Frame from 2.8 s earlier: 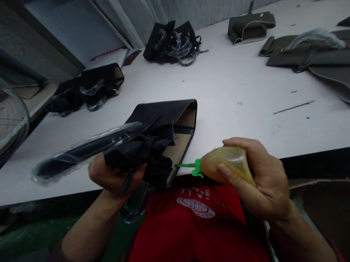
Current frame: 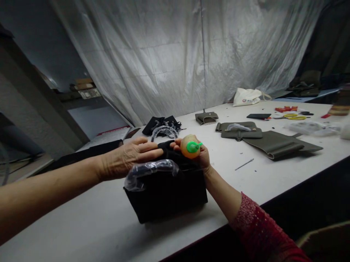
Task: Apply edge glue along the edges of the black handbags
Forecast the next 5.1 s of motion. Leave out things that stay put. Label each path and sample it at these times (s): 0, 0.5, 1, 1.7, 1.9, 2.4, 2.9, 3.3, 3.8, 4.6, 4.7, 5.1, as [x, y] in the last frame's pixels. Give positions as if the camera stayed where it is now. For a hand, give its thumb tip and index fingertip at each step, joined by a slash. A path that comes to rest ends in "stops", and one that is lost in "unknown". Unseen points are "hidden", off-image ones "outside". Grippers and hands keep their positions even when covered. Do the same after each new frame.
black handbag with plastic-wrapped handles: [166, 183] [161, 187] [158, 193] [155, 205] [155, 207] [160, 172] [162, 172] [150, 166] [133, 200] [140, 219] stops
yellow glue bottle with green nozzle: [191, 147] [172, 146] [170, 148] [182, 164] [183, 164] [185, 154] [185, 156] [196, 157] [227, 164] [209, 176] stops
left hand: [152, 163]/[162, 160] [162, 141]/[165, 153] [160, 169]/[161, 162] [162, 165]/[155, 179] [163, 178]/[154, 172] [145, 159]/[151, 153] [164, 166]/[159, 151] [147, 151]/[149, 144] [143, 156]/[147, 157] [168, 179]/[162, 182] stops
right hand: [191, 136]/[176, 141] [180, 135]/[172, 136] [176, 136]/[166, 136] [183, 154]/[177, 155] [183, 156]/[178, 153] [183, 149]/[176, 141] [185, 151]/[178, 145] [195, 145]/[188, 147] [232, 149]/[220, 152] [208, 173]/[211, 167] [207, 173]/[211, 166] [209, 176]/[211, 167]

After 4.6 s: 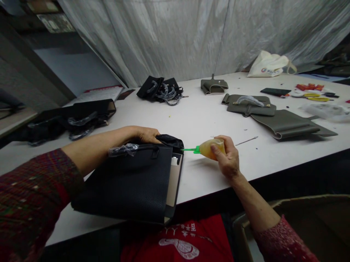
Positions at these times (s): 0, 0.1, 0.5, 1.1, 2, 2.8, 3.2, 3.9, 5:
yellow glue bottle with green nozzle: [211, 149] [211, 148] [213, 150] [207, 150] [207, 155] [208, 155] [208, 161] [209, 166] [203, 183]
right hand: [211, 145]/[215, 141] [211, 146]/[215, 139] [212, 149]/[216, 141] [206, 148]/[209, 140] [205, 151]/[208, 145] [206, 156]/[209, 147] [206, 160]/[208, 150] [208, 166]/[210, 156] [203, 192]/[202, 175]

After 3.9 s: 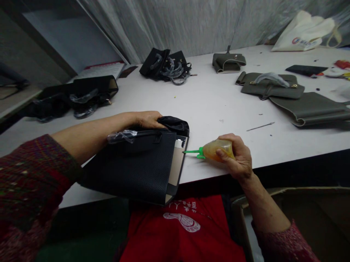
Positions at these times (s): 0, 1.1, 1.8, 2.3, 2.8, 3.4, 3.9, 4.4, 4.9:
black handbag with plastic-wrapped handles: [139, 162] [140, 159] [143, 153] stops
yellow glue bottle with green nozzle: [217, 151] [210, 168] [212, 166] [211, 170] [211, 172] [212, 172] [215, 169] [213, 171] [219, 169]
left hand: [167, 130]/[165, 132] [166, 129]/[164, 129] [167, 124]/[164, 124] [163, 123]/[161, 124] [163, 123]/[161, 123] [161, 123]/[159, 123] stops
right hand: [216, 151]/[219, 140] [209, 176]/[209, 160] [210, 170]/[211, 156] [208, 169]/[211, 158] [208, 172]/[210, 159] [210, 169]/[212, 157] [213, 168]/[216, 156] [212, 168]/[214, 159] [216, 163]/[218, 156]

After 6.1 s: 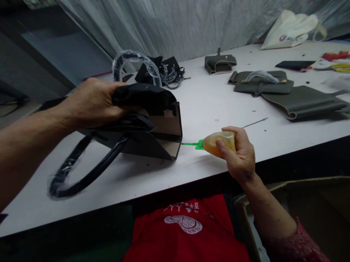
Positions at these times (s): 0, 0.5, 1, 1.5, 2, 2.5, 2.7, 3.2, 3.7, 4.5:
black handbag with plastic-wrapped handles: [137, 127] [129, 137] [129, 142] [129, 143] [130, 146] [129, 149] [127, 154] [130, 161] [132, 167] [134, 170]
yellow glue bottle with green nozzle: [218, 143] [203, 139] [203, 137] [202, 138] [200, 140] [201, 143] [200, 141] [200, 143] [191, 145] [196, 144]
left hand: [139, 108]/[136, 99] [125, 126]/[124, 123] [124, 130]/[123, 125] [122, 131]/[120, 129] [121, 134]/[121, 131] [119, 136]/[118, 135] [118, 141]/[116, 141] [116, 149]/[119, 148] [118, 155]/[123, 151] [117, 164]/[124, 156]
right hand: [216, 141]/[222, 131] [201, 134]/[206, 127] [201, 135]/[205, 128] [201, 136]/[205, 128] [199, 137]/[201, 129] [198, 141]/[200, 133] [199, 141]/[202, 132] [197, 142]/[200, 133] [184, 146]/[186, 135] [191, 141]/[194, 132]

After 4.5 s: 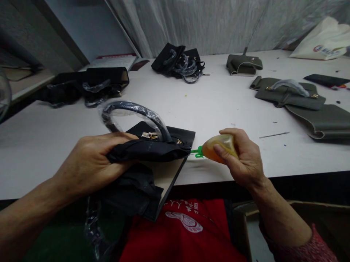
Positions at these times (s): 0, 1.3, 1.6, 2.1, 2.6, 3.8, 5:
yellow glue bottle with green nozzle: [219, 148] [220, 153] [216, 158] [215, 164] [220, 154] [220, 169] [229, 191]
left hand: [134, 154]/[142, 147] [136, 156]/[140, 148] [137, 158]/[139, 148] [136, 157]/[141, 148] [138, 156]/[141, 148] [138, 157]/[140, 151] [142, 159]/[141, 148]
right hand: [215, 145]/[218, 135] [216, 151]/[221, 140] [213, 155]/[217, 144] [215, 163]/[218, 151] [218, 153]/[222, 143] [218, 163]/[220, 152] [227, 187]/[225, 167]

